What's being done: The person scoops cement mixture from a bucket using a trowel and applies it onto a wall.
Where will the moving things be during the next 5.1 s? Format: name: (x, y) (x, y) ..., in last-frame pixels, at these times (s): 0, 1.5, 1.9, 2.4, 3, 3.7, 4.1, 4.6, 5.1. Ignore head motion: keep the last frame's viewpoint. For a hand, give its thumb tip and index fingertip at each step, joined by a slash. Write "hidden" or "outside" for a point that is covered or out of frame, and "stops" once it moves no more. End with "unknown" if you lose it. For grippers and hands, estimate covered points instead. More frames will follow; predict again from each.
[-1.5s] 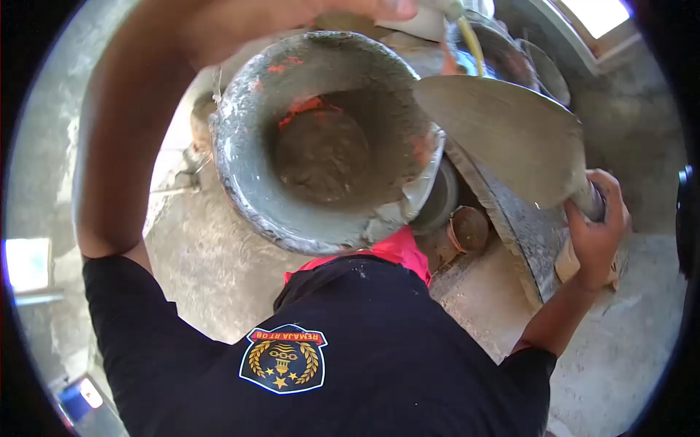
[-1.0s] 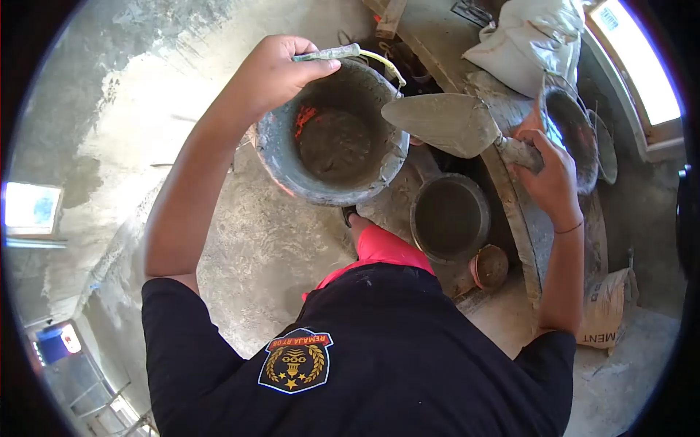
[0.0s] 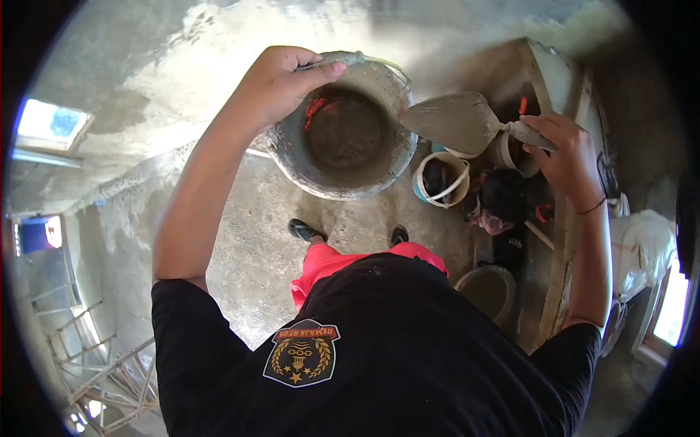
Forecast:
cement-coated bucket: (342, 129) (68, 177) (61, 202) (68, 194) (71, 178) (73, 181) stops
metal trowel: (472, 126) (91, 140) (81, 175) (91, 170) (97, 159) (94, 148) (93, 139) (95, 138) (98, 135)
left hand: (342, 69)/(329, 84) (60, 161)/(65, 163) (55, 185)/(58, 188) (63, 186)/(66, 189) (68, 177)/(70, 179) (71, 176)/(73, 178) (73, 177)/(75, 179) stops
right hand: (535, 148)/(529, 120) (91, 117)/(86, 121) (80, 161)/(78, 160) (93, 169)/(95, 162) (98, 163)/(102, 157) (94, 162)/(97, 154) (94, 151)/(98, 144) (96, 149)/(100, 142) (99, 146)/(103, 138)

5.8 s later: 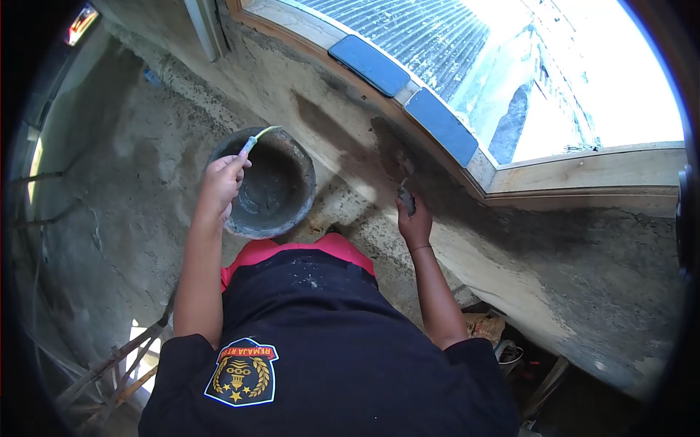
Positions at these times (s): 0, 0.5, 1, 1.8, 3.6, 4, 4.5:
cement-coated bucket: (262, 182) (259, 188) (255, 188) (249, 192) (241, 198) stops
metal trowel: (398, 163) (397, 161) (396, 163) (390, 171) (385, 170) (386, 172) (397, 163)
left hand: (243, 152)/(248, 166) (242, 157)/(246, 170) (236, 157)/(242, 171) (230, 162)/(235, 175) (220, 170)/(225, 182) stops
right hand: (399, 201)/(410, 195) (397, 202)/(407, 195) (395, 202)/(406, 194) (395, 210)/(406, 202) (386, 207)/(398, 199) (387, 209)/(400, 200) (396, 201)/(408, 192)

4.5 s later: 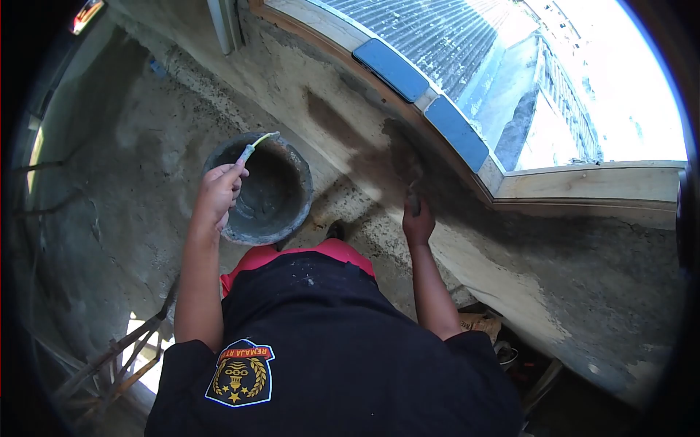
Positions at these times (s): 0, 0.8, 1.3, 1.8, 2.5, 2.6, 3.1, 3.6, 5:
cement-coated bucket: (258, 189) (272, 183) (298, 184) (311, 196) (292, 188) (285, 187) (236, 171) (223, 157) (270, 160)
metal trowel: (409, 165) (397, 182) (404, 177) (396, 175) (347, 192) (342, 189) (332, 178) (307, 192) (395, 165)
left hand: (240, 161)/(245, 175) (263, 153)/(266, 167) (279, 149)/(281, 163) (285, 156)/(286, 170) (284, 150)/(287, 162) (279, 146)/(281, 158) (260, 138)/(260, 148) (246, 101)/(246, 115) (256, 124)/(258, 137)
right hand: (407, 202)/(418, 194) (399, 215)/(409, 208) (404, 214)/(415, 206) (400, 210)/(409, 202) (398, 221)/(393, 203) (397, 210)/(389, 200) (392, 186)/(376, 178) (367, 201)/(348, 190) (394, 212)/(405, 204)

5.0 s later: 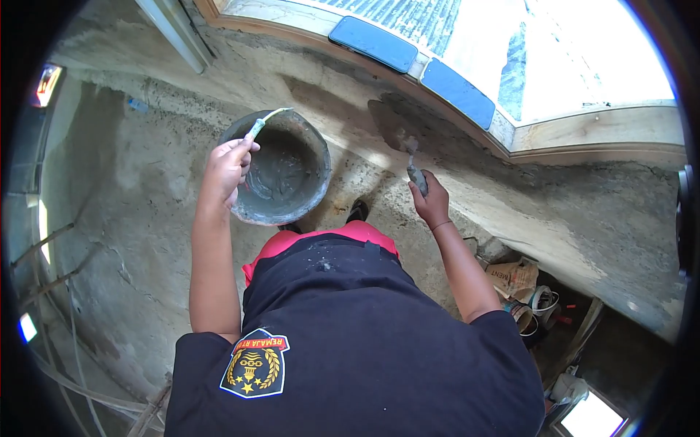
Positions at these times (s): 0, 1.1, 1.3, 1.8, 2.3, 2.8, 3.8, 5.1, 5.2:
cement-coated bucket: (275, 167) (274, 169) (275, 172) (270, 182) (267, 184) (267, 185) (264, 187) stops
metal trowel: (401, 137) (409, 131) (414, 127) (418, 130) (420, 131) (424, 136) (422, 135) (419, 144) (414, 130)
left hand: (249, 136)/(255, 148) (252, 143)/(260, 154) (254, 146)/(261, 157) (251, 155)/(258, 166) (246, 158)/(254, 168) (246, 157)/(253, 169) (243, 160)/(250, 172) stops
right hand: (411, 184)/(421, 173) (421, 179)/(430, 165) (425, 171)/(435, 158) (429, 176)/(439, 164) (431, 177)/(442, 165) (436, 178)/(446, 165) (432, 181)/(443, 169) (428, 189)/(439, 175) (427, 179)/(438, 165)

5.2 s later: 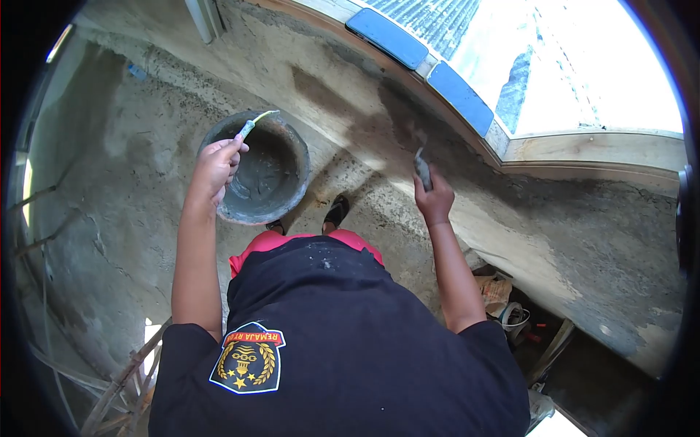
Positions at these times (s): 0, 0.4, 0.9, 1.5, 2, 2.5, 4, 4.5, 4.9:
cement-coated bucket: (255, 167) (254, 167) (257, 167) (248, 161) (235, 162) (221, 160) (239, 147) (271, 144) (287, 144)
metal trowel: (411, 129) (417, 137) (416, 133) (333, 152) (297, 142) (298, 127) (315, 179) (337, 171) (348, 168)
left hand: (239, 136)/(244, 149) (237, 137)/(242, 151) (240, 135)/(245, 149) (241, 126)/(246, 139) (249, 119)/(253, 132) (257, 117)/(254, 128) (253, 102)/(261, 114) (263, 99)/(270, 110) (272, 104)/(280, 115)
right hand: (418, 178)/(430, 166) (420, 186)/(431, 173) (421, 178)/(433, 168) (379, 187)/(383, 171) (347, 128)/(341, 126) (353, 113)/(337, 108) (358, 216)/(358, 196) (373, 206)/(379, 190) (382, 199)/(389, 186)

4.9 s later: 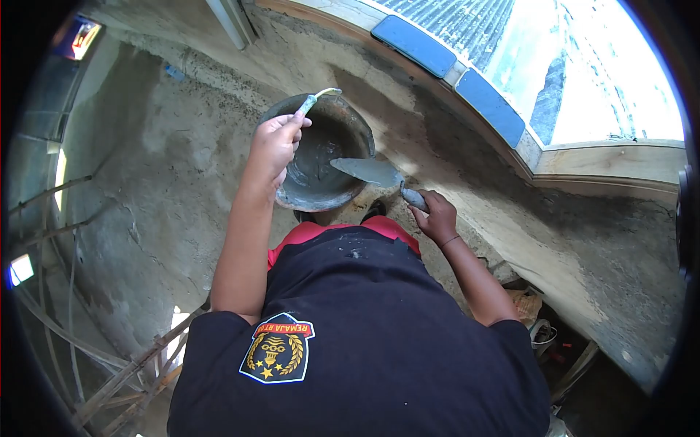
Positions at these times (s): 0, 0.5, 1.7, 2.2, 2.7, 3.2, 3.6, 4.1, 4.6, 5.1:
cement-coated bucket: (316, 152) (323, 144) (311, 149) (308, 152) (304, 158) (301, 159) (299, 162) (301, 162) (299, 166) (298, 167)
metal trowel: (380, 175) (428, 153) (417, 148) (425, 123) (419, 133) (413, 130) (414, 129) (421, 126) (411, 134) (423, 129)
left hand: (301, 113)/(309, 123) (307, 113)/(314, 122) (286, 120)/(293, 130) (285, 126)/(294, 135) (285, 132)/(294, 142) (279, 132)/(287, 142) (279, 135)/(286, 145) (278, 135)/(286, 145) (276, 140)/(284, 149) (277, 142)/(285, 152)
right hand: (412, 208)/(420, 195) (432, 188)/(443, 179) (417, 184)/(425, 179) (425, 165)/(434, 159) (421, 180)/(429, 176) (417, 174)/(426, 169) (419, 171)/(428, 166) (422, 170)/(430, 168) (419, 172)/(427, 168) (426, 174)/(434, 171)

